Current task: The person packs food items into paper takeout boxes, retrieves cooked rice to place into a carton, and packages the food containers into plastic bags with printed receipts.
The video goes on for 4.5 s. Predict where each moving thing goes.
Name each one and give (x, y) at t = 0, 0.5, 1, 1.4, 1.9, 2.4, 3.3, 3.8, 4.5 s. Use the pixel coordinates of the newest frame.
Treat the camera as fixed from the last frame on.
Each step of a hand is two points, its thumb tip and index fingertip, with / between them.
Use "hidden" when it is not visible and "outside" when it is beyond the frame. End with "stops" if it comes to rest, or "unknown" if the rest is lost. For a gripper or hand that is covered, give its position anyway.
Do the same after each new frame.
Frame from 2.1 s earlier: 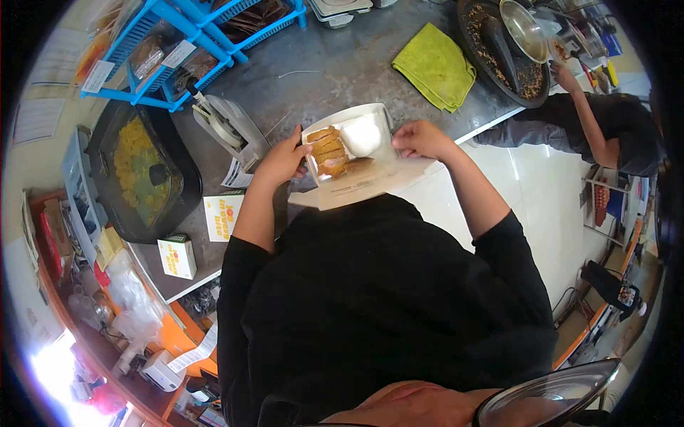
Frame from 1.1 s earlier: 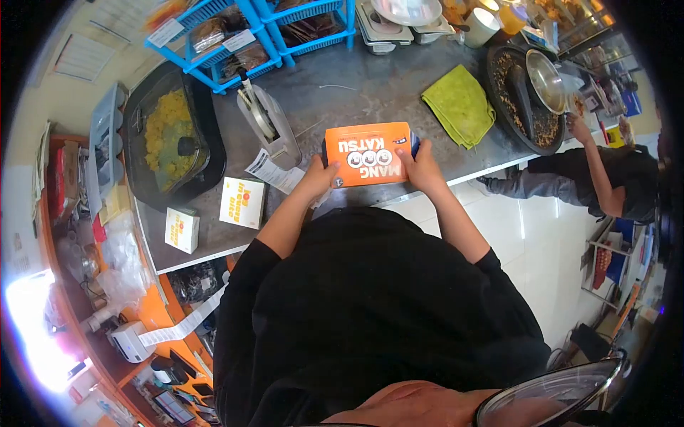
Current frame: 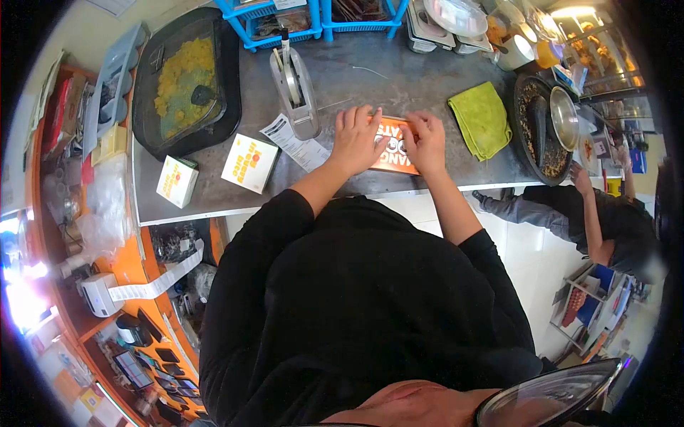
orange Mang Katsu takeout box: (391, 145) (395, 146) (393, 147) (391, 150) (380, 154) (351, 150) stops
clear plastic bag: hidden hidden hidden hidden hidden hidden (99, 233) (80, 234) (95, 226)
left hand: (388, 144)/(380, 110) (383, 175)/(376, 128) (383, 171)/(375, 127) (377, 174)/(372, 124) (375, 176)/(363, 126) (106, 364)/(84, 357) (105, 249)/(105, 249) (95, 237)/(82, 227) (84, 248)/(90, 237)
right hand: (406, 128)/(408, 125) (305, 106)/(311, 108) (312, 133)/(321, 128) (388, 128)/(393, 118) (392, 117)/(397, 114) (135, 186)/(133, 186) (120, 205)/(121, 202) (80, 230)/(81, 224) (82, 152)/(84, 149)

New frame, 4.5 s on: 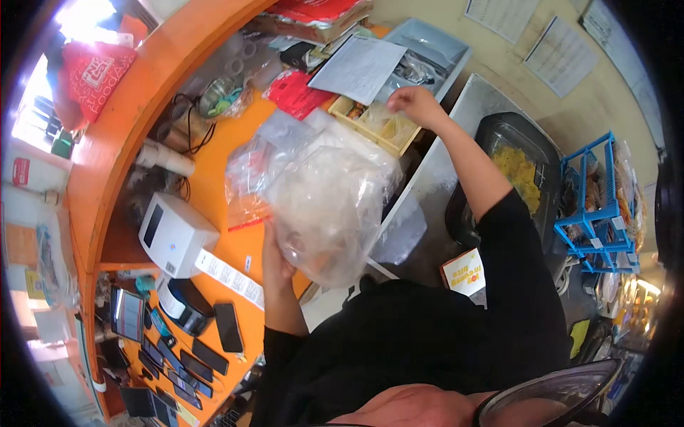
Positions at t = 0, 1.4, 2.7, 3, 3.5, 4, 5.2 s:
larger white carton with yellow print: (465, 273) (465, 273) (502, 293) (418, 256) (399, 246) (411, 249) (411, 249)
smaller white carton with yellow print: (470, 279) (470, 279) (470, 279) (470, 279) (470, 279) (472, 279) (416, 281)
clear plastic bag: (326, 213) (389, 246) (419, 266) (412, 275) (395, 273) (404, 279) (465, 298)
left hand: (271, 216)/(288, 208) (355, 236)/(359, 241) (394, 262)/(391, 257) (395, 266)/(394, 257) (354, 268)/(355, 254) (368, 292)/(356, 268) (436, 290)/(432, 258)
right hand: (388, 108)/(389, 107) (395, 248)/(387, 240) (504, 315)/(530, 286) (456, 312)/(481, 269) (418, 298)/(418, 274) (466, 303)/(481, 261) (561, 320)/(567, 305)

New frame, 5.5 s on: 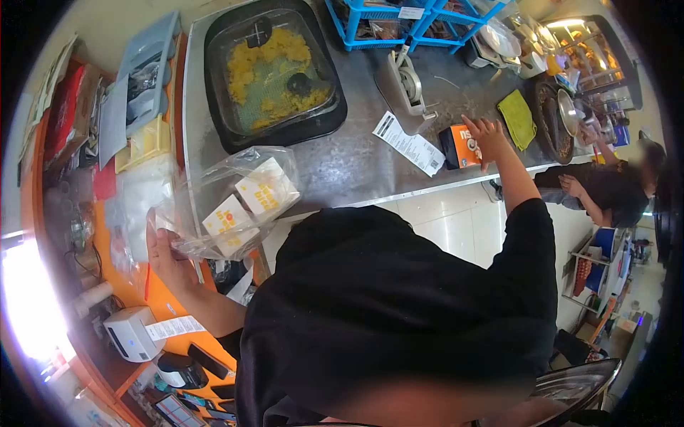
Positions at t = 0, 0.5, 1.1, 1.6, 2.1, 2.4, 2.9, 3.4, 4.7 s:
orange Mang Katsu takeout box: (464, 146) (478, 93) (216, 236) (219, 227) (212, 238) (179, 265) (226, 218) (220, 225) (362, 172)
clear plastic bag: (237, 203) (241, 210) (219, 232) (212, 230) (208, 241) (178, 264) (211, 226) (210, 220) (351, 176)
left hand: (161, 233)/(153, 212) (165, 242)/(161, 223) (171, 271)/(171, 247) (148, 261)/(125, 250) (150, 279)/(109, 257) (138, 287)/(87, 289) (242, 236)/(194, 207) (165, 198)/(182, 198) (340, 171)/(328, 174)
right hand: (486, 167)/(464, 116) (480, 123)/(498, 73) (253, 237)/(205, 215) (294, 146)/(301, 136) (280, 209)/(281, 191) (265, 178)/(260, 168) (172, 285)/(162, 269) (279, 191)/(271, 162) (442, 74)/(440, 70)

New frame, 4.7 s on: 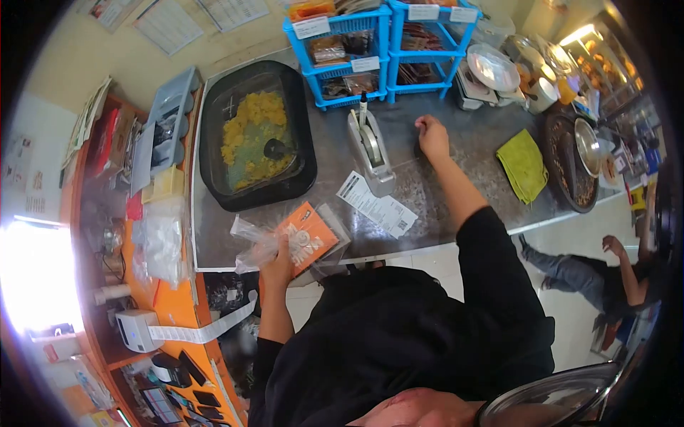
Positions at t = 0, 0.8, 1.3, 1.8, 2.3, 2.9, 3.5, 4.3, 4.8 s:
orange Mang Katsu takeout box: (305, 237) (289, 246) (287, 249) (284, 256) (283, 253) (296, 242) (285, 249) stops
clear plastic bag: (294, 240) (287, 247) (291, 255) (290, 256) (290, 257) (289, 238) (282, 244) stops
printed order receipt: (376, 204) (376, 204) (376, 204) (376, 204) (376, 204) (362, 205) (334, 226) (329, 246) (345, 258)
thin white zip tie: (422, 125) (292, 237) (286, 243) (288, 235) (290, 236) hidden hidden hidden hidden
left hand: (282, 236)/(275, 236) (299, 251)/(288, 241) (280, 247)/(270, 238) (291, 245)/(288, 238) (291, 243)/(290, 238) (270, 227)/(274, 240) (337, 225)/(339, 218) (310, 234)/(322, 201) (333, 241)/(338, 223)
right hand: (419, 125)/(417, 120) (288, 233)/(285, 229) (293, 240)/(290, 237) (295, 232)/(292, 229) (300, 239)/(297, 236) (375, 233)/(366, 215) (364, 260)/(347, 248) (387, 191)/(391, 194) (316, 230)/(306, 216)

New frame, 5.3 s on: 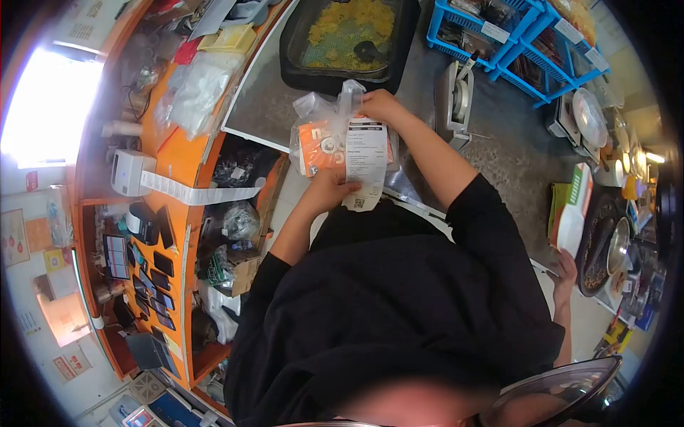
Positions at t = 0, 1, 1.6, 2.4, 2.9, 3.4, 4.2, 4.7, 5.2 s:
orange Mang Katsu takeout box: (329, 146) (329, 146) (329, 146) (331, 141) (305, 143) (164, 162) (158, 143) (158, 143) hidden
clear plastic bag: (329, 137) (329, 137) (329, 137) (334, 136) (311, 134) (161, 157) (152, 142) (152, 142) hidden
printed order receipt: (366, 163) (366, 143) (366, 143) (364, 153) (347, 145) (167, 166) (151, 143) (151, 143) hidden
left hand: (358, 182)/(360, 179) (466, 149)/(461, 158) (458, 153)/(449, 159) (314, 152)/(294, 134) (300, 121)/(307, 119) (141, 143)/(143, 137) (163, 89)/(161, 62) outside (586, 304)/(593, 268)
right hand: (353, 108)/(354, 102) (459, 200)/(459, 207) (457, 193)/(466, 199) (376, 152)/(399, 155) unknown

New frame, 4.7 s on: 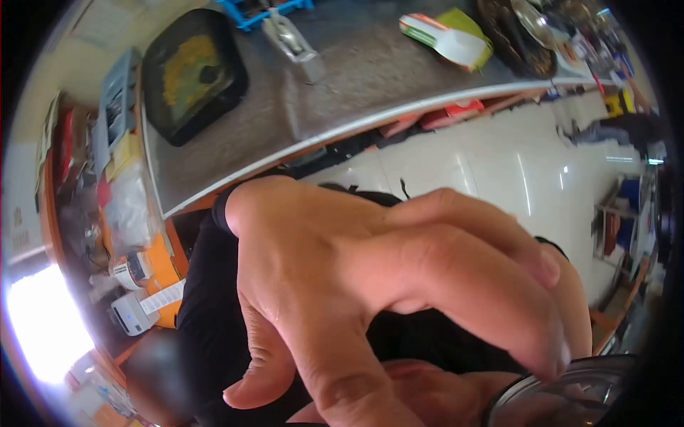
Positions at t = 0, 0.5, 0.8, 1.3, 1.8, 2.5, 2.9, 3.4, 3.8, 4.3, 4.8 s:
left hand: (290, 412)/(521, 338) (478, 14)/(480, 12) outside (563, 15)/(538, 0) (598, 42)/(578, 29) (582, 73)/(571, 64) (573, 56)/(564, 51) (579, 36)/(569, 29) (575, 41)/(562, 31) unknown

